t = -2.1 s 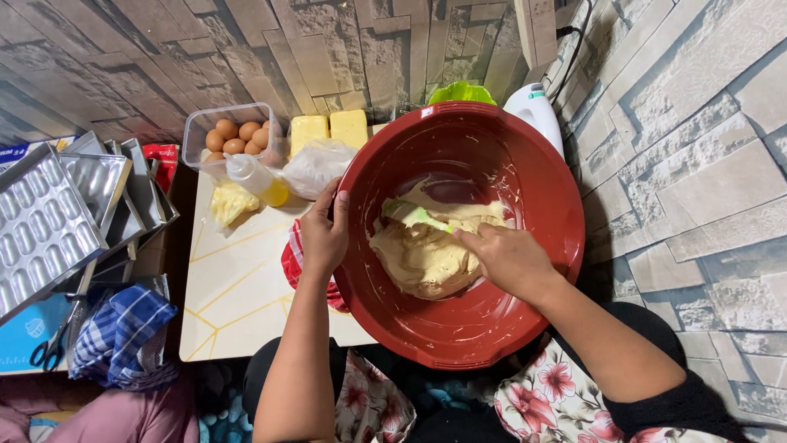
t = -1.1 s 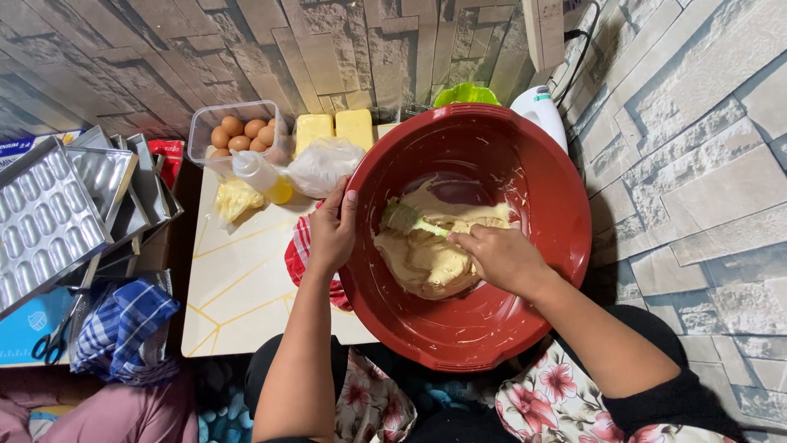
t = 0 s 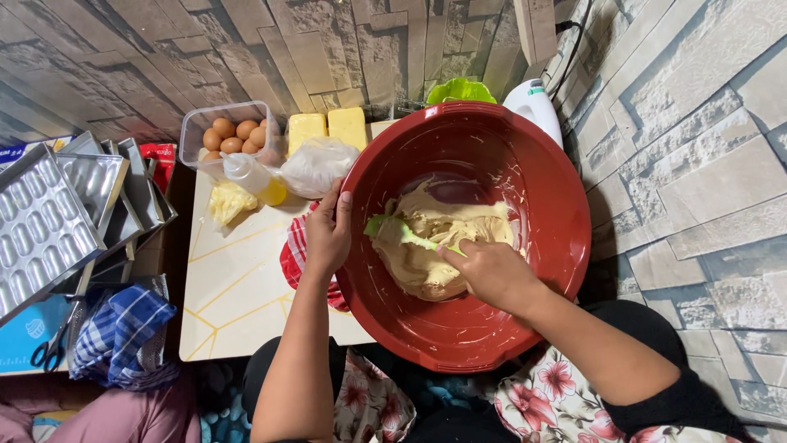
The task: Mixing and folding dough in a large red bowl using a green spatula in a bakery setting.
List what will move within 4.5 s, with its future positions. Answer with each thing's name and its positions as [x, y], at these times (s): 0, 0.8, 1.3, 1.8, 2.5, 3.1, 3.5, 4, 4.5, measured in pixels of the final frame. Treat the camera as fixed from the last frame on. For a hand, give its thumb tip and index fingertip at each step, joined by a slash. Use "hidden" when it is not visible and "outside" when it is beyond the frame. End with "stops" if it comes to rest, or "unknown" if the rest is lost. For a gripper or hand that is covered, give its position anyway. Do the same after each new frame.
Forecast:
large red mixing bowl: [464, 236] [442, 239] stops
green spatula: [416, 240] [496, 212] [453, 229] [414, 247] [452, 216] [461, 205] [460, 202] [473, 187] [477, 209]
pale yellow dough: [437, 247] [423, 249] [422, 252] [422, 255] [419, 252] [433, 259] stops
left hand: [344, 195]/[344, 177] [329, 189]/[329, 175] [332, 191]/[332, 173] [329, 194]/[330, 176] [323, 194]/[324, 179] [337, 191]/[339, 183] [337, 195]/[336, 187] [345, 205]/[332, 192] [344, 204]/[333, 202]
right hand: [468, 268]/[445, 255] [536, 224]/[531, 227] [478, 245]/[474, 242] [438, 263]/[434, 257] [465, 227]/[464, 225] [488, 227]/[488, 217] [492, 221]/[483, 210] [508, 216]/[497, 200] [509, 235]/[500, 223]

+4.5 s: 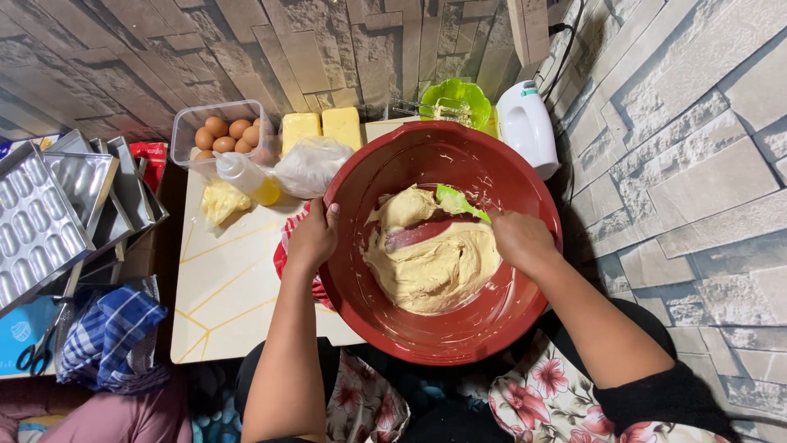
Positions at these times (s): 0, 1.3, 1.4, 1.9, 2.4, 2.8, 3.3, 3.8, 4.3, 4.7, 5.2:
green spatula: [471, 209] [423, 233] [423, 228] [445, 217] [450, 195] [454, 190] [417, 251] [458, 263] [472, 203] [420, 199] [425, 231]
left hand: [338, 204]/[327, 202] [344, 200]/[339, 180] [342, 199]/[337, 181] [329, 205]/[328, 197] [334, 208]/[325, 197] [336, 212]/[323, 195] [336, 213]/[321, 195] [332, 215]/[319, 199] [324, 216]/[326, 221] [334, 207]/[336, 210] [332, 204]/[334, 203]
right hand: [502, 235]/[494, 223] [445, 240]/[436, 229] [446, 236]/[438, 225] [476, 234]/[467, 216] [481, 222]/[475, 206] [484, 223]/[478, 195] [442, 274]/[434, 264] [496, 277]/[487, 265] [501, 227]/[492, 216] [461, 213]/[444, 206] [475, 242]/[461, 240]

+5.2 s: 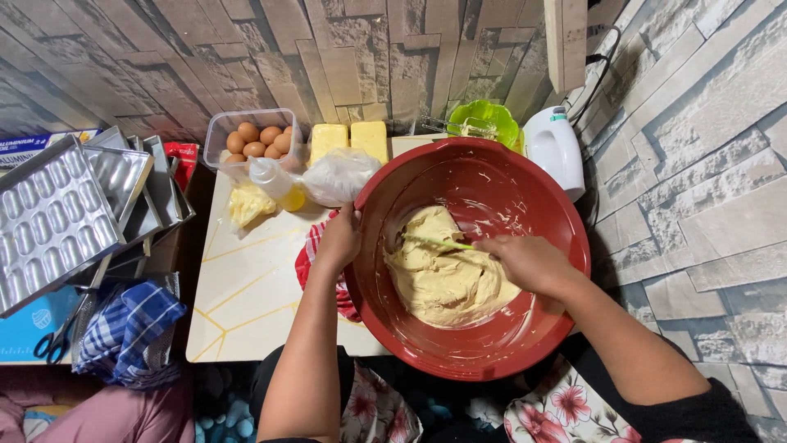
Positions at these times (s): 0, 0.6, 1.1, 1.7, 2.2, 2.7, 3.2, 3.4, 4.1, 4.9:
green spatula: [450, 245] [431, 225] [472, 211] [435, 251] [496, 215] [440, 229] [458, 251] [485, 209] [437, 237] [437, 228]
left hand: [359, 213]/[360, 212] [354, 240]/[351, 225] [358, 230]/[352, 206] [359, 243]/[346, 206] [358, 234]/[349, 203] [358, 234]/[349, 202] [358, 241]/[346, 210] [355, 245]/[344, 219] [359, 220]/[361, 191] [356, 243]/[350, 213]
right hand: [500, 259]/[486, 256] [481, 243]/[457, 236] [516, 240]/[499, 229] [478, 263]/[457, 259] [527, 246]/[520, 242] [482, 255]/[460, 247] [500, 265]/[485, 255] [525, 230]/[519, 226] [469, 249]/[461, 243] [470, 240]/[461, 238]

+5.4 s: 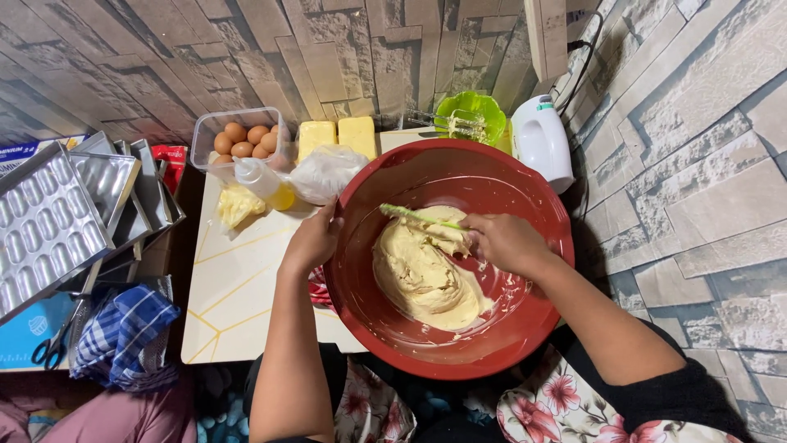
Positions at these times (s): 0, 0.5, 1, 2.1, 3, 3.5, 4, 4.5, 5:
green spatula: [430, 219] [425, 208] [409, 225] [458, 208] [400, 225] [397, 234] [412, 222] [405, 245] [467, 203]
left hand: [340, 220]/[336, 198] [337, 238]/[335, 215] [335, 220]/[334, 199] [327, 220]/[334, 206] stops
right hand: [469, 236]/[461, 235] [464, 227]/[459, 220] [454, 240]/[445, 236] [498, 232]/[487, 227] [449, 243]/[432, 240] [450, 248]/[434, 244] [454, 239]/[439, 233] [454, 252]/[439, 248] [505, 232]/[491, 216]

